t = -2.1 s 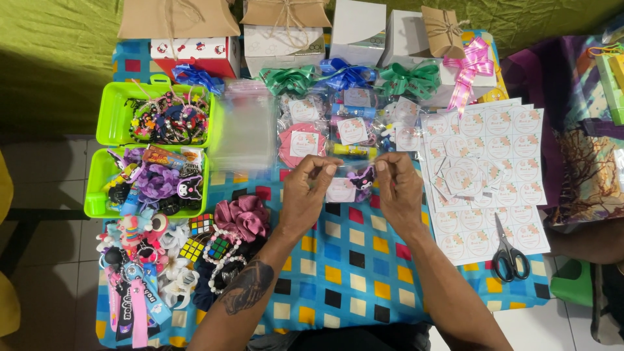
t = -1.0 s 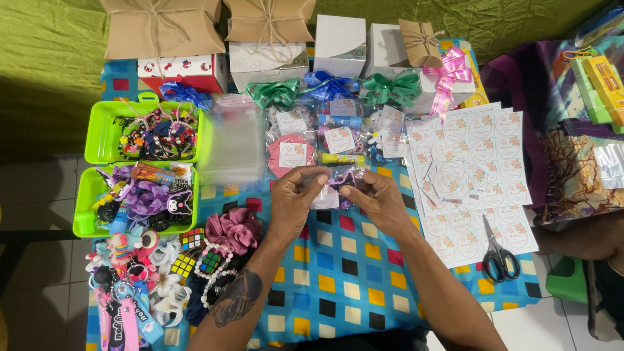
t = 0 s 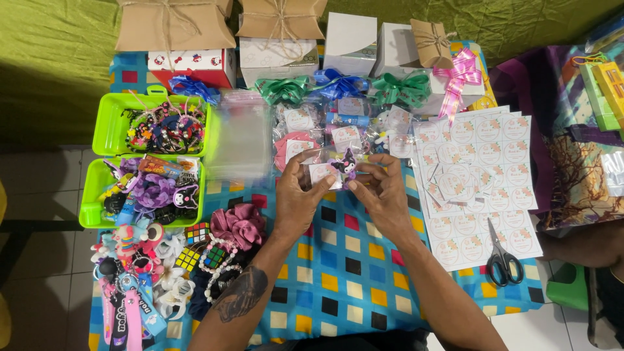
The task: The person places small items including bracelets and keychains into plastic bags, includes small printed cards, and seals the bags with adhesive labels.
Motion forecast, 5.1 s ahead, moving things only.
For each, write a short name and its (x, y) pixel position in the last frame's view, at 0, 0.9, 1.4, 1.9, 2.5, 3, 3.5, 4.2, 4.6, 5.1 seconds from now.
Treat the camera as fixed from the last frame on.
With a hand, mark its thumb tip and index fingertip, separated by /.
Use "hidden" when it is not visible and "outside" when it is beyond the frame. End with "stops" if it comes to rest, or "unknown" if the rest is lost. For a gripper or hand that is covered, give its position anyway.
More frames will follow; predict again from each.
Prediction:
clear bag packed with purple character accessory and card: (334, 173) (396, 119) (388, 119) (388, 120) (386, 124) (386, 124) (386, 124) (390, 127) (388, 133) (338, 165)
left hand: (334, 176)/(316, 148) (337, 178)/(334, 156) (338, 182)/(338, 160) (341, 185)/(341, 164) (343, 204)/(339, 196) (347, 211)/(345, 216) (350, 208)/(350, 208) (353, 206)/(359, 197) (352, 201)/(358, 193) (342, 185)/(313, 140)
right hand: (352, 182)/(368, 158) (400, 137)/(410, 124) (397, 138)/(390, 123) (391, 139)/(389, 122) (307, 185)/(290, 180) (300, 194)/(297, 199) (396, 144)/(398, 140) (391, 132)/(418, 120) (388, 137)/(407, 131) (342, 172)/(361, 157)

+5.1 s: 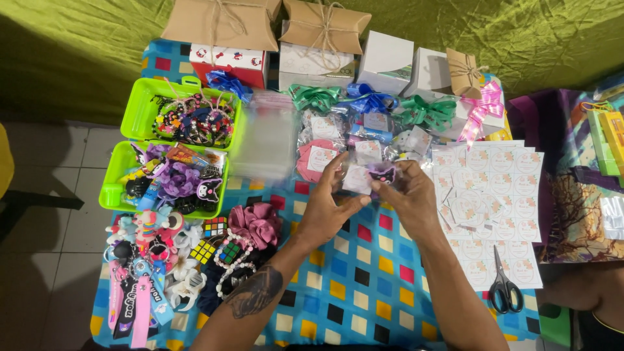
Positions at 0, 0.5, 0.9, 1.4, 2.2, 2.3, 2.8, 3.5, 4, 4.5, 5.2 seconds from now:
clear bag packed with purple character accessory and card: (369, 177) (342, 173) (334, 168) (331, 140) (323, 121) stops
clear plastic bag: hidden hidden hidden hidden hidden hidden hidden hidden (260, 147) (265, 148) (360, 199)
left hand: (368, 196)/(342, 149) (344, 175)/(324, 149) (333, 173)/(312, 152) (326, 173)/(308, 146) (332, 181)/(334, 170) (334, 182)/(334, 171) (368, 207)/(377, 201) (391, 253)/(395, 255) (391, 253)/(388, 261) (390, 253)/(383, 265) (346, 182)/(355, 169)
right hand: (367, 184)/(387, 171) (356, 189)/(382, 163) (341, 190)/(339, 178) (340, 164)/(339, 151) (336, 140)/(329, 131) (343, 145)/(334, 132) (326, 217)/(322, 210) (324, 198)/(318, 192) (276, 172)/(278, 169) (270, 166)/(271, 166) (344, 243)/(354, 225)

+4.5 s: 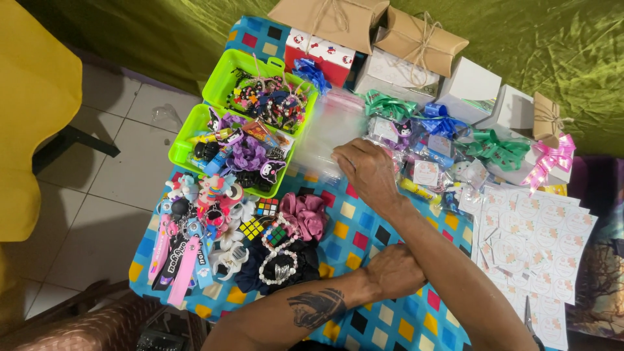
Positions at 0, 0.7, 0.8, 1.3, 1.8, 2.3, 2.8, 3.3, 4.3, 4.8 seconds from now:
clear plastic bag: (331, 137) (417, 207) (420, 210) (402, 208) (395, 207) (395, 211) (399, 209) (376, 240) (384, 243) (390, 242)
left hand: (423, 267)/(415, 277) (413, 186)/(422, 176) (415, 195)/(424, 184) (414, 201)/(414, 181) (406, 205)/(404, 179) (412, 204)/(406, 159) (402, 206)/(407, 170) (418, 218)/(426, 172) (400, 212)/(396, 212) (400, 213)/(399, 212)
right hand: (336, 154)/(335, 155) (401, 243)/(414, 229) (443, 225)/(459, 203) (430, 191)/(428, 190) (431, 186)/(429, 184) (434, 196)/(424, 197) (450, 188)/(420, 189) (411, 212)/(384, 211) (411, 207)/(391, 207) (403, 190)/(394, 186)

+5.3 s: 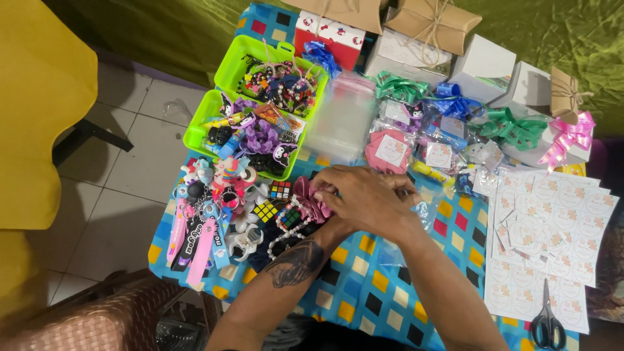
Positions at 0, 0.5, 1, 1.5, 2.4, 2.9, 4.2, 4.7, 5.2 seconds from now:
clear plastic bag: (408, 229) (420, 222) (416, 222) (417, 224) (415, 209) (431, 212) (417, 217) (424, 221) (405, 213)
purple Kuromi scrunchie: (279, 152) (279, 152) (279, 152) (279, 152) (279, 152) (279, 152) (435, 132) (460, 188) (420, 201)
left hand: (421, 197)/(417, 194) (426, 197)/(424, 198) (422, 190)/(420, 191) (420, 190)/(419, 190) (420, 176)/(419, 175) (428, 170)/(427, 170) (424, 185)/(427, 186) (424, 181)/(426, 183) (416, 174)/(416, 175)
right hand: (318, 195)/(316, 191) (304, 192)/(306, 188) (305, 182)/(306, 180) (305, 182)/(310, 186) (293, 184)/(294, 182) (300, 156)/(300, 148) (454, 140)/(452, 121) (469, 188)/(455, 178) (432, 182)/(409, 174)

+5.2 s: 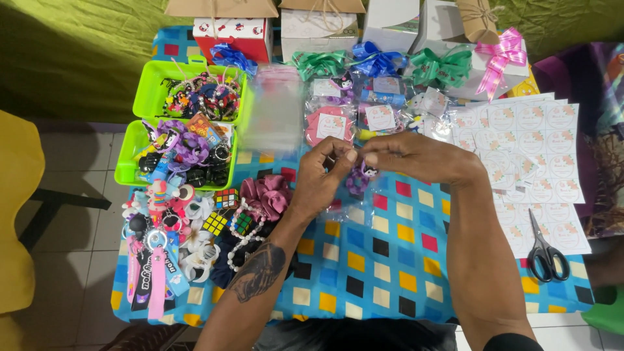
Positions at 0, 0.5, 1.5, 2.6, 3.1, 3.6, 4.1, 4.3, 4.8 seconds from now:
clear plastic bag: (353, 193) (359, 161) (360, 167) (357, 171) (366, 153) (354, 145) (353, 145) (357, 138) (359, 134)
purple Kuromi scrunchie: (361, 177) (369, 166) (364, 172) (360, 180) (371, 160) (357, 159) (355, 158) (351, 151) (347, 148)
left hand: (353, 152)/(355, 154) (363, 165)/(351, 132) (362, 161)/(367, 149) (350, 144)/(362, 140) (359, 160)/(358, 132) (349, 153)/(346, 124) (347, 149)/(338, 120) (352, 157)/(339, 125) (344, 147)/(337, 127)
right hand: (364, 156)/(347, 155) (368, 171)/(364, 162) (374, 153)/(371, 146) (371, 157)/(378, 151) (386, 128)/(388, 125) (382, 141)/(381, 129) (378, 143)/(379, 136) (379, 132)/(375, 127) (393, 123)/(377, 111)

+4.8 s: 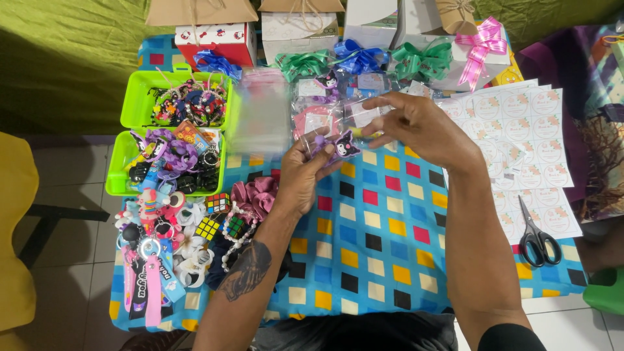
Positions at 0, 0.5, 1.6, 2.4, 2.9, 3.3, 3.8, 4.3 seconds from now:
clear plastic bag: (346, 135) (350, 146) (372, 165) (368, 165) (358, 157) (358, 152) (352, 146) (346, 142)
purple Kuromi scrunchie: (336, 148) (338, 151) (352, 167) (351, 167) (347, 161) (342, 159) (336, 161) (335, 157)
small printed card: hidden hidden (488, 151) (494, 142) (425, 150) (406, 139) (387, 128) (375, 125)
left hand: (332, 148)/(325, 128) (335, 148)/(328, 131) (352, 161)/(350, 147) (350, 165)/(351, 149) (342, 158)/(341, 136) (336, 157)/(333, 131) (332, 158)/(322, 132) (329, 155)/(322, 128)
right hand: (377, 122)/(361, 111) (406, 124)/(399, 104) (483, 164)/(497, 135) (508, 133)/(513, 137) (442, 136)/(431, 135) (429, 119)/(410, 123) (419, 104)/(394, 111) (413, 107)/(390, 115)

